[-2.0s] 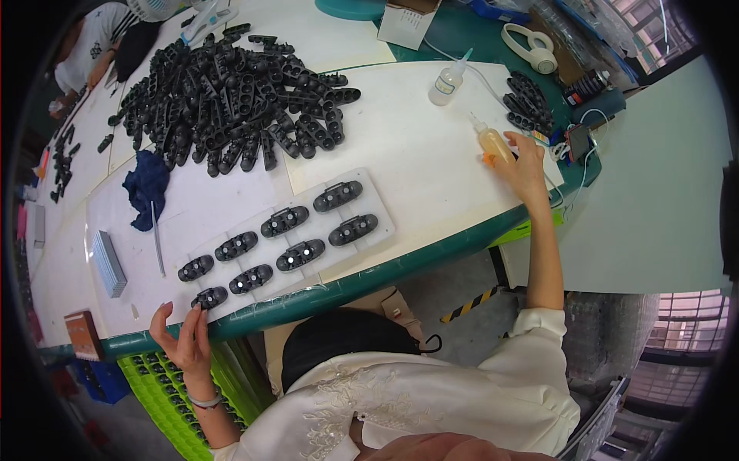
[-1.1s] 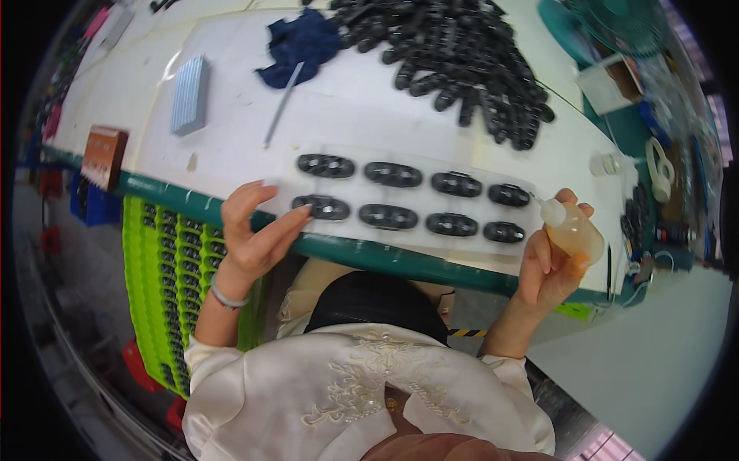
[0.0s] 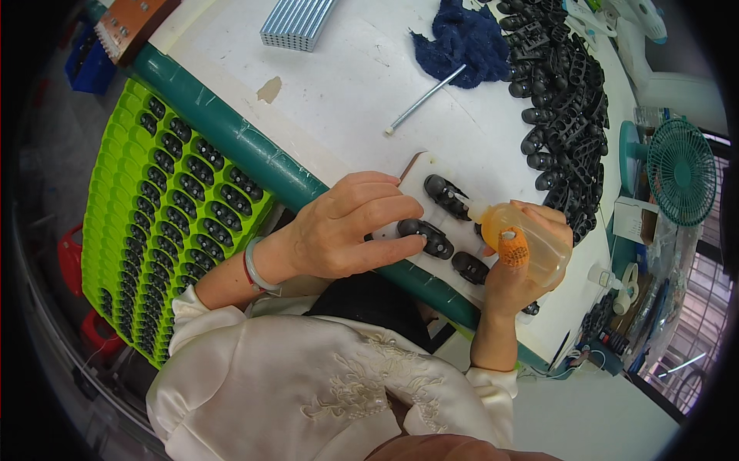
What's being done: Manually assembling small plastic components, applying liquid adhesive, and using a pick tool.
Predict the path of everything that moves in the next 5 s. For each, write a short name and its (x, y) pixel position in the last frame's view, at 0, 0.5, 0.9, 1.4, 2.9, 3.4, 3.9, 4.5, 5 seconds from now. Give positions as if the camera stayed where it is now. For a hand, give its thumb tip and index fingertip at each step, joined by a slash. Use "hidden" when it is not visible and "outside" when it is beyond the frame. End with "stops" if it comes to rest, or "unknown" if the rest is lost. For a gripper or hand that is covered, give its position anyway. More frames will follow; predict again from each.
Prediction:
amber glue squeeze bottle: (522, 240) (522, 239) (520, 236) (522, 271) (510, 284) (509, 284) (519, 301) (523, 309) (519, 305)
right hand: (514, 240)/(531, 209) (513, 239)/(529, 207) (515, 238)/(530, 206) (509, 262)/(539, 239) (479, 278)/(520, 260) (477, 277)/(520, 261) (490, 294)/(528, 281) (498, 298)/(534, 290) (492, 298)/(528, 288)

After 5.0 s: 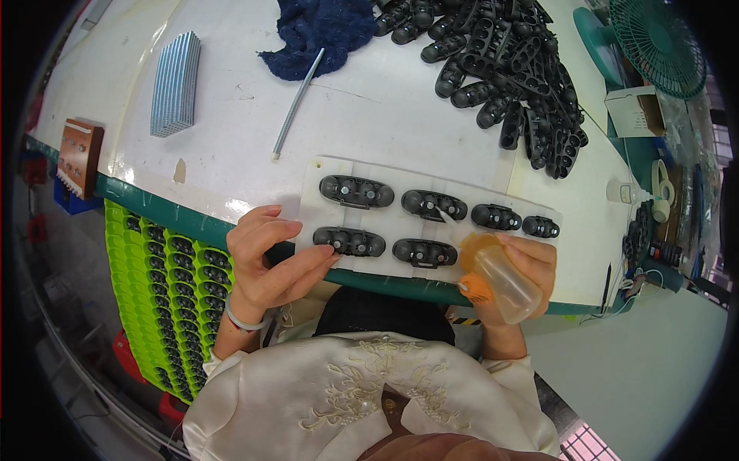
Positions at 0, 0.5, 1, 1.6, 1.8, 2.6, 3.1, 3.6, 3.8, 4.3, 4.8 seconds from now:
amber glue squeeze bottle: (499, 274) (507, 278) (511, 279) (537, 288) (532, 285) (533, 277) (548, 287) (548, 287) (546, 284) (563, 288) (561, 283)
left hand: (330, 254)/(326, 249) (324, 267)/(302, 245) (323, 275)/(298, 243) (319, 274)/(289, 237) (319, 269)/(288, 233) (317, 269)/(289, 232) (314, 267)/(281, 229) (313, 265)/(282, 227) (310, 265)/(278, 227) (304, 265)/(271, 224) (304, 263)/(271, 222)
right hand: (461, 277)/(505, 250) (470, 279)/(516, 254) (476, 276)/(519, 257) (503, 289)/(541, 270) (494, 284)/(537, 265) (497, 276)/(541, 255) (516, 285)/(553, 270) (518, 280)/(555, 269) (519, 276)/(554, 265) (543, 285)/(569, 270) (544, 273)/(567, 264)

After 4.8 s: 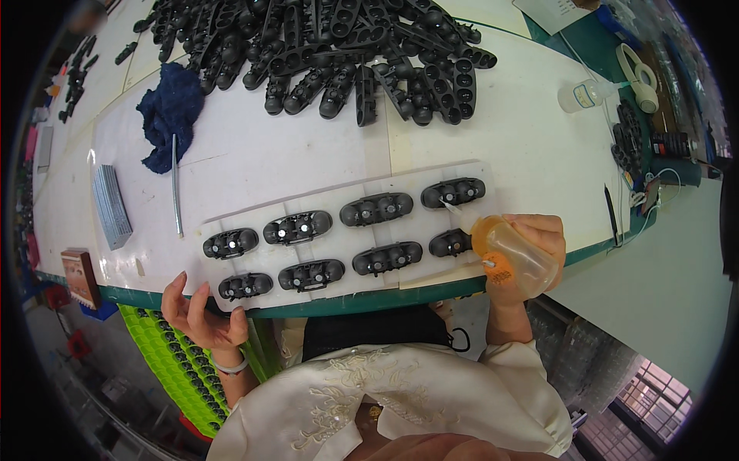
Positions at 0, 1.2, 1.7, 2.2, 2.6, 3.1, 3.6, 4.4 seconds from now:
amber glue squeeze bottle: (512, 252) (522, 246) (540, 247) (539, 249) (543, 241) (542, 284) (318, 333) (322, 322)
left hand: (238, 309)/(201, 285) (236, 306)/(199, 284) (233, 308)/(196, 282) (231, 307)/(195, 282) (233, 304)/(197, 280) (243, 304)/(205, 283) (259, 293)/(214, 284) (257, 293)/(220, 278)
right hand: (481, 248)/(514, 225) (488, 256)/(524, 215) (528, 241)/(543, 222) (525, 245)/(540, 224) (536, 247)/(546, 218) (534, 301)/(547, 259) (311, 334)/(303, 319) (304, 330)/(311, 297)

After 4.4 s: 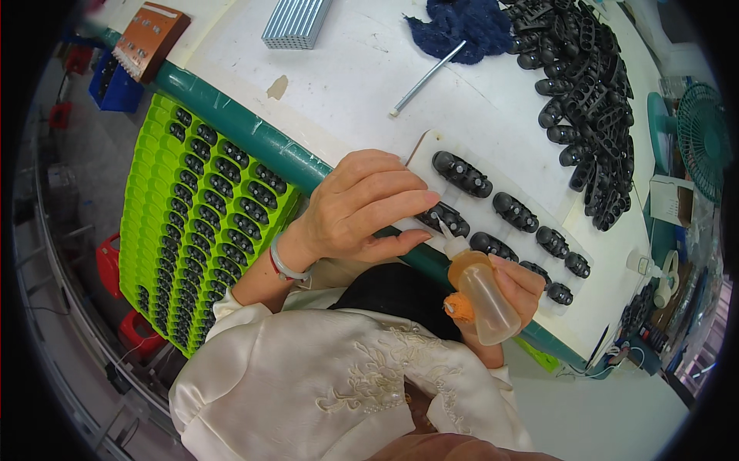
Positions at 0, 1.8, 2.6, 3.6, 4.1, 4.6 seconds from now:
amber glue squeeze bottle: (482, 294) (499, 324) (511, 327) (515, 329) (516, 330) (534, 345)
left hand: (419, 228)/(433, 195) (411, 228)/(419, 193) (409, 223)/(417, 191) (400, 221)/(411, 185) (400, 221)/(406, 184) (399, 220)/(405, 182)
right hand: (442, 290)/(493, 270) (471, 318)/(511, 309) (483, 317)/(524, 314) (499, 319)/(528, 316) (495, 319)/(529, 316) (516, 340)/(545, 329)

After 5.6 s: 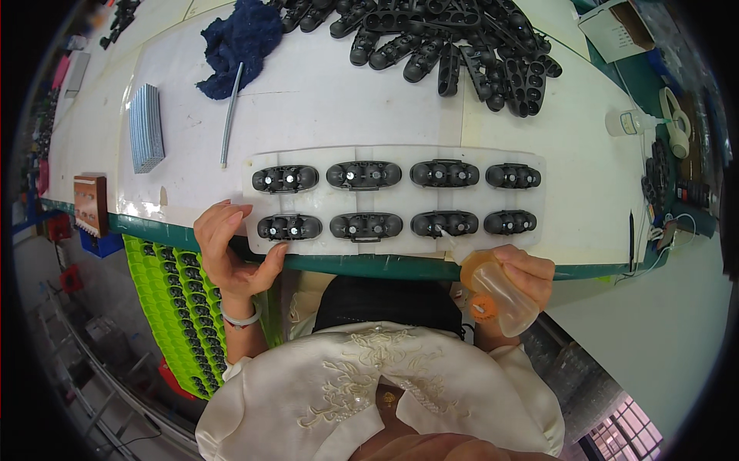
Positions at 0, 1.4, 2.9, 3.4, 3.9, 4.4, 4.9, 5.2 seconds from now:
amber glue squeeze bottle: (498, 290) (539, 296) (543, 283) (554, 289) (555, 291) (544, 291) (623, 231) (636, 147)
right hand: (471, 285)/(501, 268) (515, 285)/(542, 272) (534, 270)/(549, 257) (546, 280)/(559, 263) (546, 289)/(559, 264) (536, 290)/(552, 265) (637, 257)/(641, 229) (623, 147)/(653, 148)

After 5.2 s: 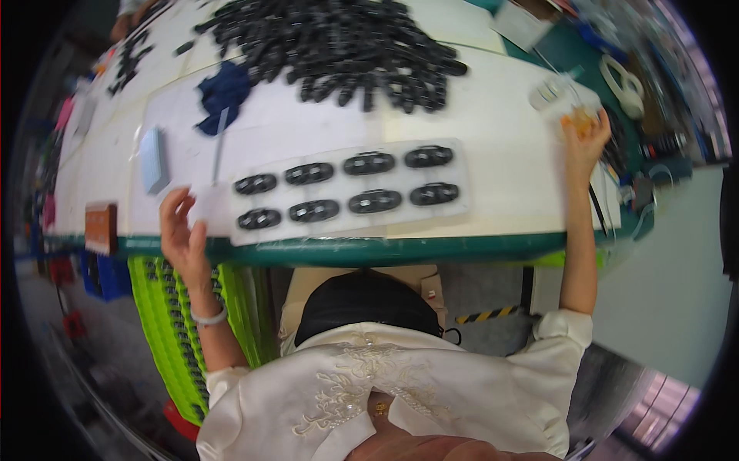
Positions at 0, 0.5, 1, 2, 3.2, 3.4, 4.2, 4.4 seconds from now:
amber glue squeeze bottle: (582, 120) (565, 151) (578, 162) stops
black oval plastic component: (255, 183) (255, 183) (264, 176) (237, 163) (211, 205) (193, 221) (190, 283) (180, 309)
small colorful labeled box: hidden hidden hidden (639, 192) (582, 145) (573, 142) (550, 155) (550, 155)
left hand: (202, 219)/(183, 189) (236, 205)/(226, 172) (254, 197)/(252, 170) (228, 184)/(225, 158) (209, 224)/(200, 200) (196, 239)/(188, 215) (196, 297)/(183, 281) (187, 320)/(173, 306)
right hand: (566, 122)/(598, 114) (551, 155)/(567, 145) (563, 175)/(593, 157) (488, 203)/(498, 176) (579, 153)/(580, 155) (585, 151)/(578, 154) (385, 200)/(367, 155) (410, 206)/(391, 159)

